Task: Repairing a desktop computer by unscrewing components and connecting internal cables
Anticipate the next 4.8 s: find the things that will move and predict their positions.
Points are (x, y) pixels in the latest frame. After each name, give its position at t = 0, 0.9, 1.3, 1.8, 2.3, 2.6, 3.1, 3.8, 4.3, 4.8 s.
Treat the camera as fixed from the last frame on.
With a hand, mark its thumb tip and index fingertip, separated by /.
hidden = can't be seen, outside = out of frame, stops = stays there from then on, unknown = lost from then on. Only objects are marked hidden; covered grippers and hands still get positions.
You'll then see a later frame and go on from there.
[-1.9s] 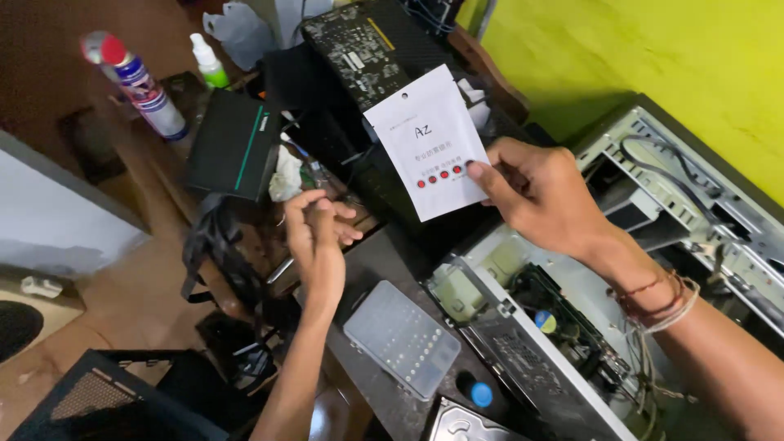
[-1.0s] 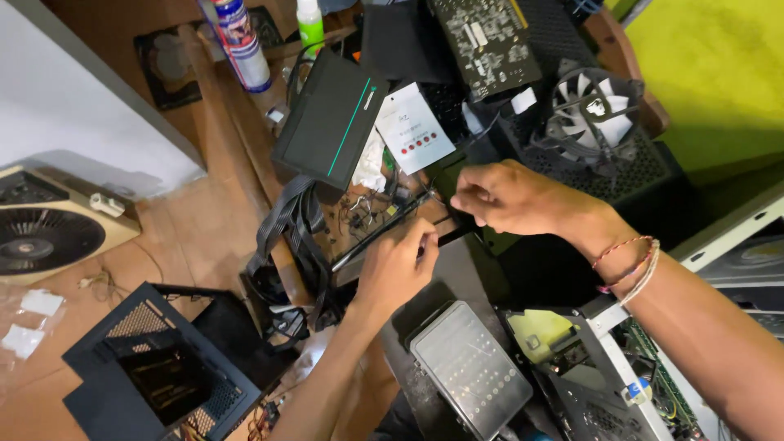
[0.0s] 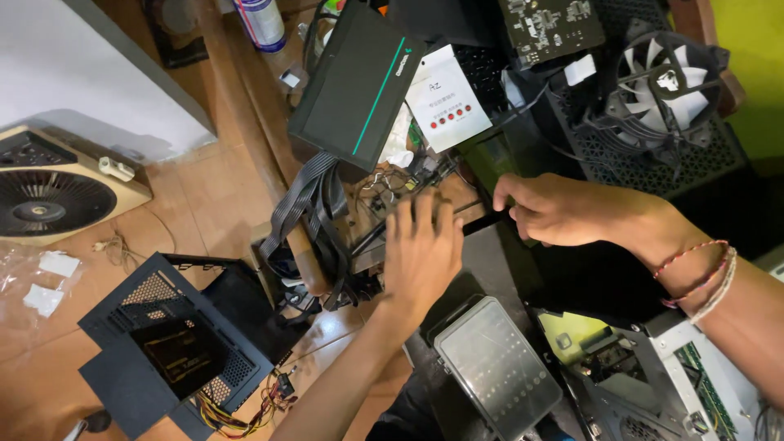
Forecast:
left hand: (457, 219)/(445, 209) (420, 234)/(385, 205) (404, 233)/(405, 217) (398, 227)/(401, 213) (387, 234)/(367, 188) (385, 239)/(362, 193) (385, 235)/(354, 189) (384, 230)/(352, 182) (383, 224)/(344, 185) (385, 230)/(354, 203)
right hand: (516, 210)/(503, 210) (466, 201)/(423, 191) (453, 211)/(416, 204) (442, 217)/(431, 216) (449, 205)/(424, 196) (448, 208)/(425, 198) (450, 209)/(426, 196) (451, 206)/(426, 199) (450, 206)/(428, 196) (451, 204)/(429, 193)

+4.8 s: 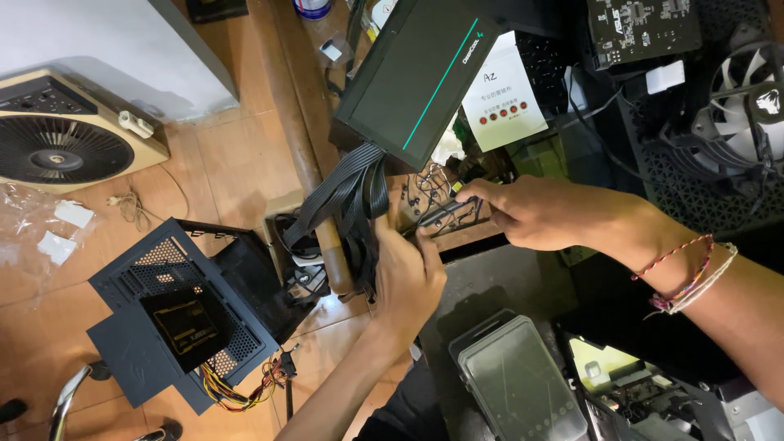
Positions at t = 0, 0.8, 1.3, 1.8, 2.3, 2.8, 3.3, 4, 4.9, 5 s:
left hand: (421, 232)/(390, 198) (435, 208)/(415, 169) (434, 210)/(422, 169) (445, 205)/(415, 158) (438, 205)/(415, 171) (411, 208)/(411, 157) (414, 187)/(426, 159) (411, 202)/(419, 175) (471, 200)/(462, 191) (471, 198)/(461, 192)
right hand: (497, 212)/(470, 195) (502, 211)/(469, 197) (504, 212)/(470, 197) (506, 209)/(469, 194) (506, 209)/(470, 192) (507, 207)/(471, 195) (505, 206)/(470, 197) (509, 205)/(463, 195) (482, 196)/(463, 211) (478, 201)/(463, 210)

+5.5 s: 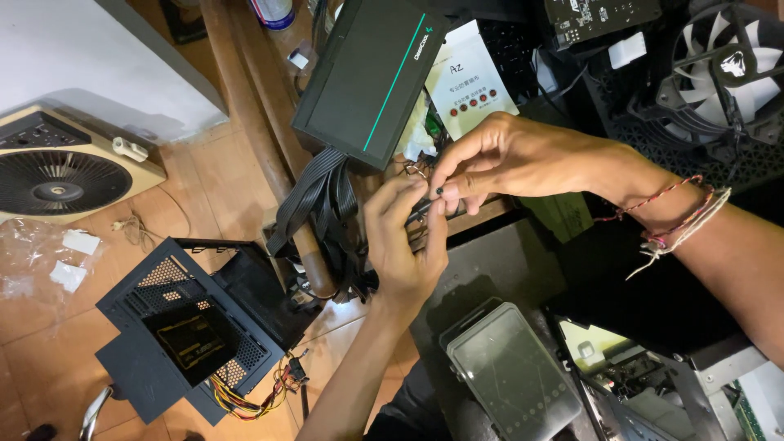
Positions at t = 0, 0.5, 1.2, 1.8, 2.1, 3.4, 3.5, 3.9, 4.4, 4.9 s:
left hand: (438, 200)/(422, 185) (438, 200)/(430, 180) (427, 224)/(418, 189) (455, 234)/(446, 243) (512, 311)/(508, 299) outside outside outside outside outside
right hand: (441, 201)/(427, 201) (448, 200)/(431, 198) (463, 191)/(453, 201) (463, 191)/(449, 173) (525, 332)/(545, 324) outside outside outside outside outside

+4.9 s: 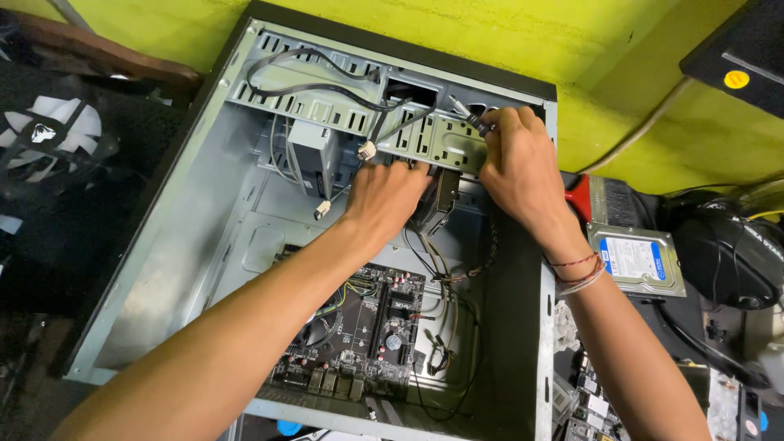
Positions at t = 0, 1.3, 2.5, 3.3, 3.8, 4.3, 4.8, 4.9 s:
dark-handled screwdriver: (478, 121) (473, 141) (473, 146) (483, 147) (468, 145) (481, 148) stops
thin case cable with black connector: (434, 260) (434, 260) (434, 260) (446, 278) (410, 256) (419, 249) (429, 234) (430, 232)
left hand: (428, 189)/(418, 178) (404, 200)/(398, 200) (386, 249)/(381, 248) (427, 313)/(418, 295) (404, 275)/(416, 263) (405, 269)/(418, 245) (415, 240)/(424, 227) (415, 246)/(423, 223)
right hand: (493, 139)/(487, 125) (481, 147)/(471, 135) (483, 147)/(480, 141) (485, 153)/(484, 137) (470, 171)/(464, 166) (421, 248)/(419, 234) (430, 232)/(431, 270) (429, 233)/(426, 270)

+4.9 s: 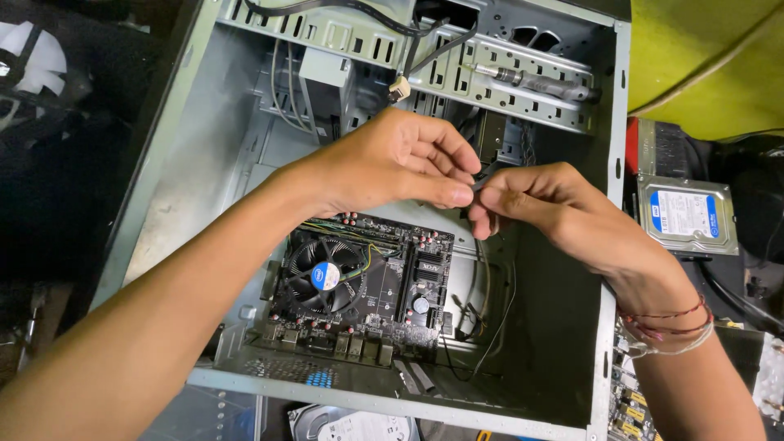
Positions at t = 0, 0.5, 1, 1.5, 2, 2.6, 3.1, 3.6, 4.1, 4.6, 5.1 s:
bunch of black SATA cables: (368, 15) (368, 15) (368, 15) (368, 15) (368, 15) (410, 52) (463, 54) (281, 240) (284, 379) outside outside
thin case cable with black connector: (477, 189) (474, 199) (472, 212) (440, 225) (468, 203) (456, 198) (456, 179) (455, 213) (455, 213) hidden hidden
left hand: (465, 208)/(473, 179) (471, 219)/(479, 181) (472, 226)/(478, 193) (406, 256)/(430, 230) (463, 208)/(461, 207) (382, 88)/(415, 61) (393, 132)/(431, 86) (412, 301)/(436, 304) outside unknown
right hand: (483, 191)/(475, 235) (489, 203)/(470, 225) (483, 225)/(466, 233) (468, 231)/(461, 228) (469, 212)/(471, 218) (475, 216)/(464, 218) (498, 177)/(481, 188) (450, 349)/(483, 222) (429, 368)/(451, 362) outside outside

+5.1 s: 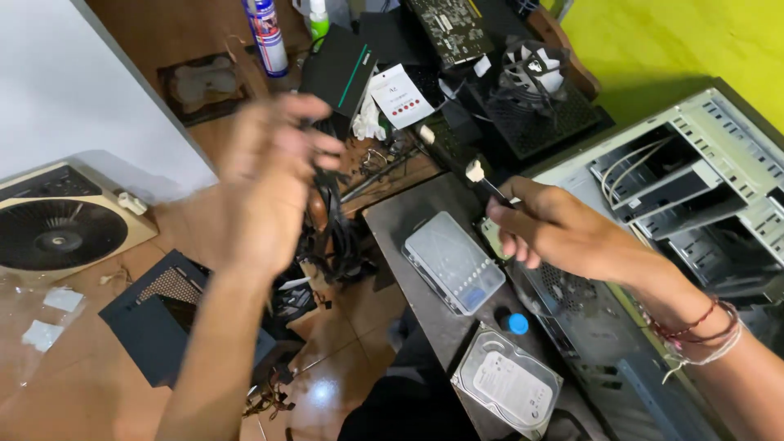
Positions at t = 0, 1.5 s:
bunch of black SATA cables: (472, 178) (530, 77)
left hand: (309, 143)/(313, 114) (407, 167)/(408, 159)
right hand: (494, 212)/(500, 233) (519, 54)/(524, 57)

